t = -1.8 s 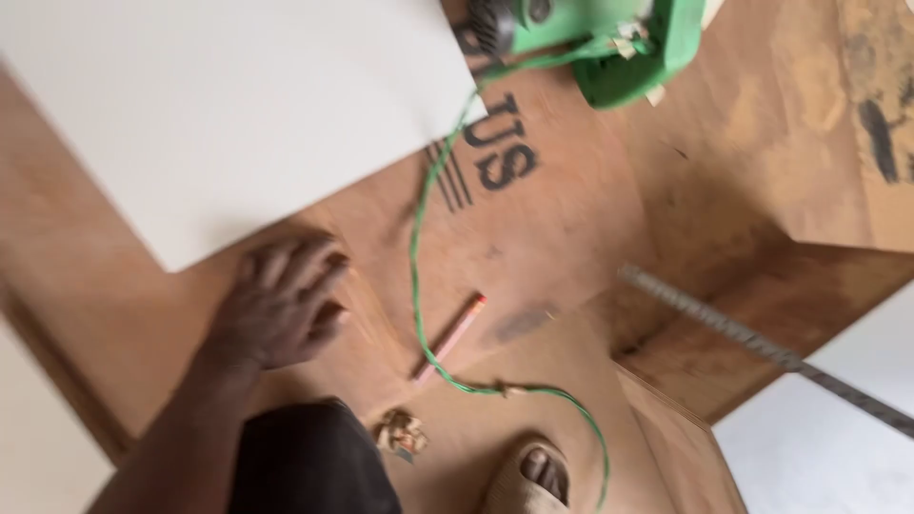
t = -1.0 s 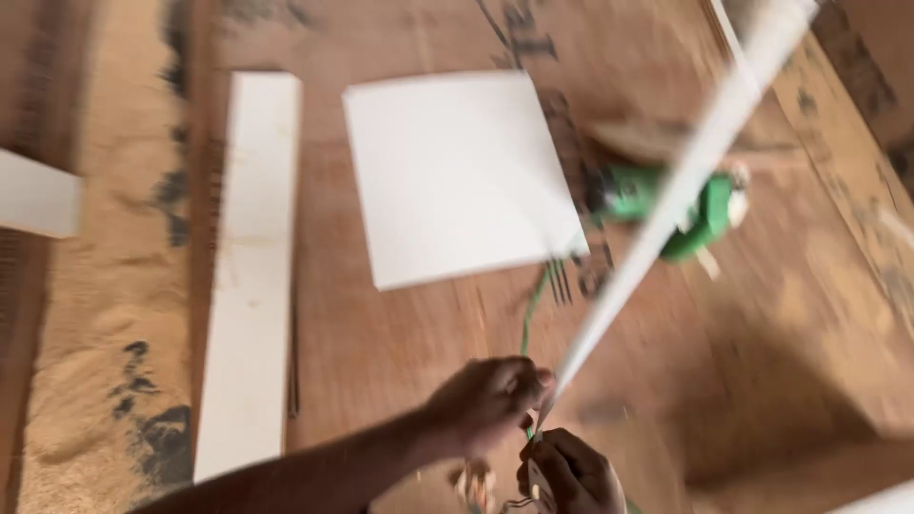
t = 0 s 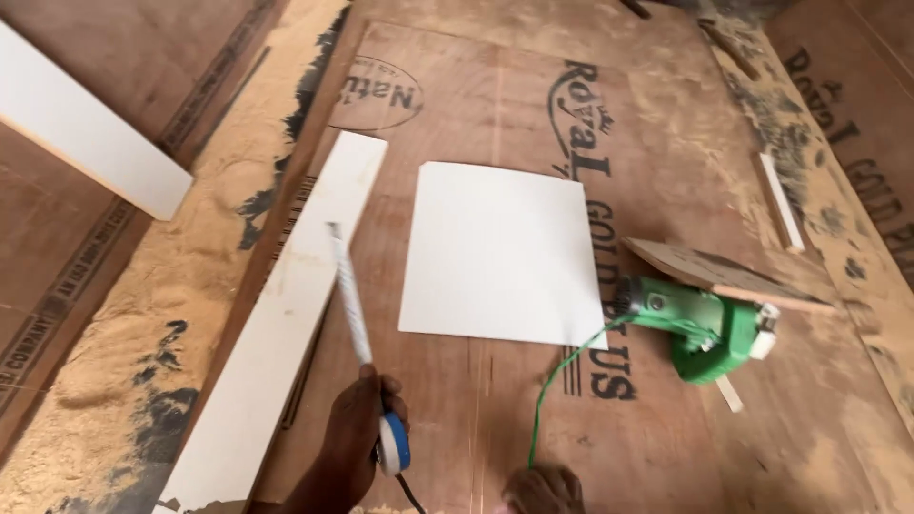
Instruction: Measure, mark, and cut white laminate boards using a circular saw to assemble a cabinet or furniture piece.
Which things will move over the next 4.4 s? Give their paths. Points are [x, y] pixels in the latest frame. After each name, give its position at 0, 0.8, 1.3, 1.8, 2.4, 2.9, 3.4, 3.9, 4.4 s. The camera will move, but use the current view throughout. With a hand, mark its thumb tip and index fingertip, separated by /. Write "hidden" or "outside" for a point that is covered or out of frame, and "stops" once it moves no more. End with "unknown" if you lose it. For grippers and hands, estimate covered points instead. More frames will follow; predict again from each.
blue and white tape measure: [391, 443] [299, 393] [458, 321] [454, 314] [456, 326] [438, 324] [388, 312] stops
red patterned pencil: hidden [842, 482] [666, 276] [612, 321] [611, 346] [608, 357] [601, 352] [601, 354] [602, 347]
square white laminate sheet: [503, 251] [503, 251] [503, 251] [496, 236] [489, 238] [482, 247] stops
left hand: [370, 363]/[395, 387] [382, 326]/[372, 331] [523, 295]/[492, 317] [493, 292]/[479, 307] [504, 310]/[485, 325] [486, 311]/[466, 319] [414, 310]/[411, 308] stops
right hand: [520, 496]/[524, 489] [797, 474]/[778, 459] [626, 287]/[629, 287] [585, 319]/[619, 324] [581, 339]/[596, 329] [577, 345]/[594, 328] stops

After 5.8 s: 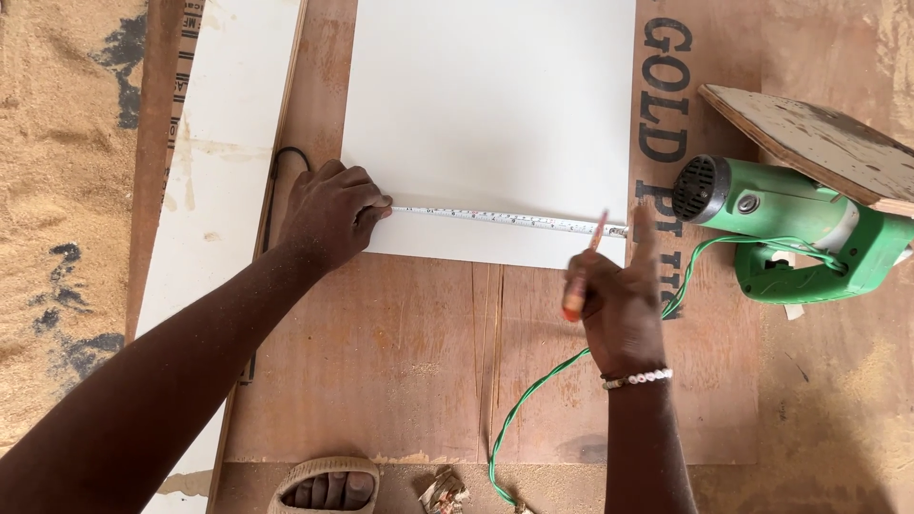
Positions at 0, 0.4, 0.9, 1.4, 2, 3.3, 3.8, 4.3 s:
red patterned pencil: [587, 264] [662, 261] [580, 260] [556, 256] [558, 260] [551, 257] stops
right hand: [595, 254]/[605, 217] [710, 249]/[646, 248] [528, 248]/[539, 243] [506, 237]/[517, 239] [508, 240]/[520, 243] [505, 236]/[515, 241] stops

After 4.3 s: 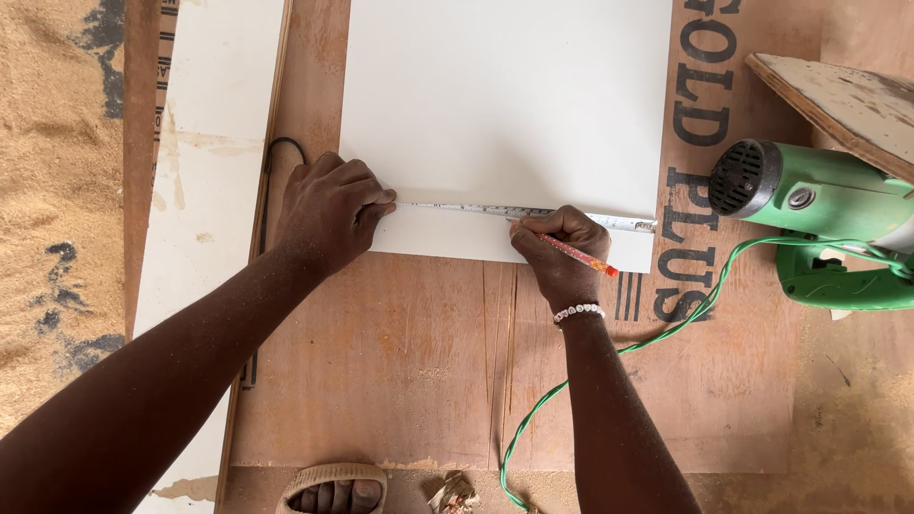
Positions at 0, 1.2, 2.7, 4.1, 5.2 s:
blue and white tape measure: [356, 208] [354, 207] [355, 203] [349, 186] [349, 184]
red patterned pencil: [567, 248] [588, 251] [594, 247] [601, 303] [603, 319]
left hand: [387, 209]/[384, 204] [386, 207]/[383, 200] [386, 204]/[382, 200] [380, 190]/[377, 183] [384, 187]/[378, 179]
right hand: [515, 226]/[526, 230] [536, 225]/[546, 228] [539, 225]/[550, 228] [547, 283]/[555, 283] [553, 297]/[556, 295]

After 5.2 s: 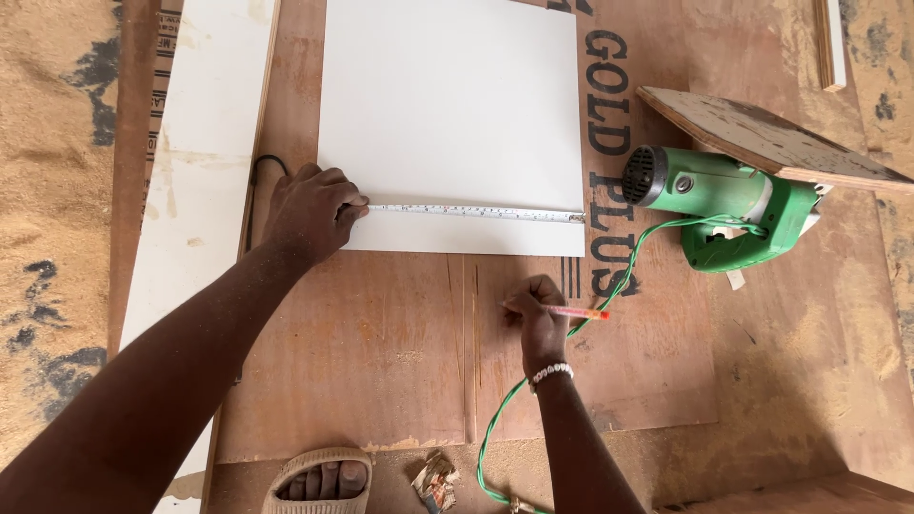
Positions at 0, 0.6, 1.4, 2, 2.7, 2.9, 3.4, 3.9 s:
red patterned pencil: [558, 310] [553, 316] [551, 321] [549, 320] [551, 311] [551, 303] [548, 229] [540, 229]
right hand: [515, 298]/[517, 295] [510, 305]/[511, 303] [507, 310]/[509, 309] [504, 312]/[509, 309] [505, 306]/[512, 305] [505, 299]/[513, 297] [504, 217]/[512, 215] [498, 213]/[507, 212]

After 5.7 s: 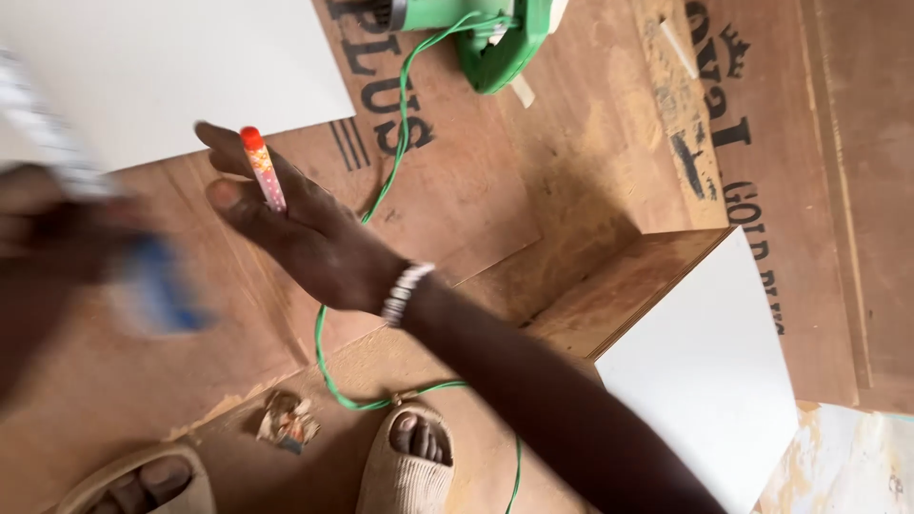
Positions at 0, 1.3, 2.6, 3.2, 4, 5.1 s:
red patterned pencil: [264, 171] [242, 245] [223, 228] [248, 212] [337, 65] [338, 67]
right hand: [221, 205]/[209, 141] [249, 244]/[224, 190] [235, 223]/[223, 176] [264, 210]/[246, 174] [326, 94]/[332, 101] [303, 96]/[325, 95]

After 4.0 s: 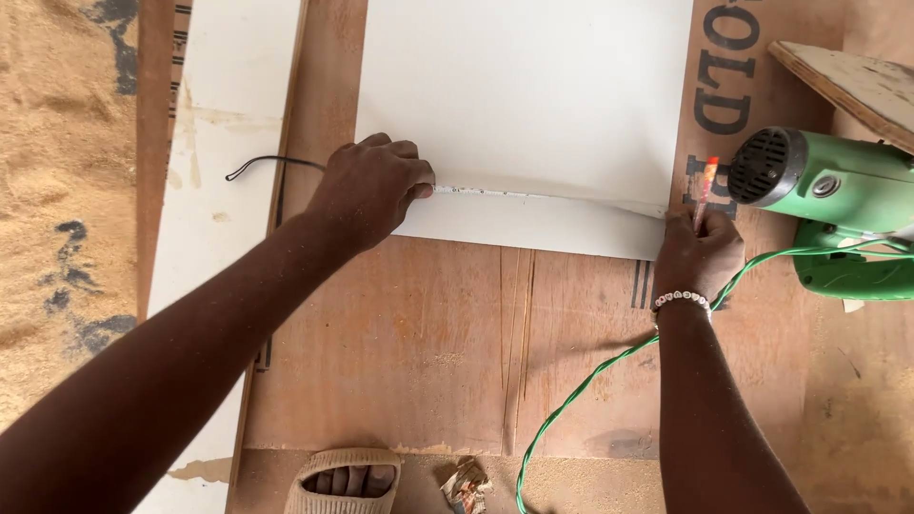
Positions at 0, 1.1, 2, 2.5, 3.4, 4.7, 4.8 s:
red patterned pencil: [704, 196] [708, 200] [582, 238] [560, 241] [557, 239] [597, 230] [613, 249]
right hand: [674, 215]/[675, 223] [652, 210]/[675, 218] [556, 206]/[551, 215] [513, 209]/[525, 219] [510, 209]/[522, 218] [546, 207]/[555, 206] [582, 200]/[584, 192]

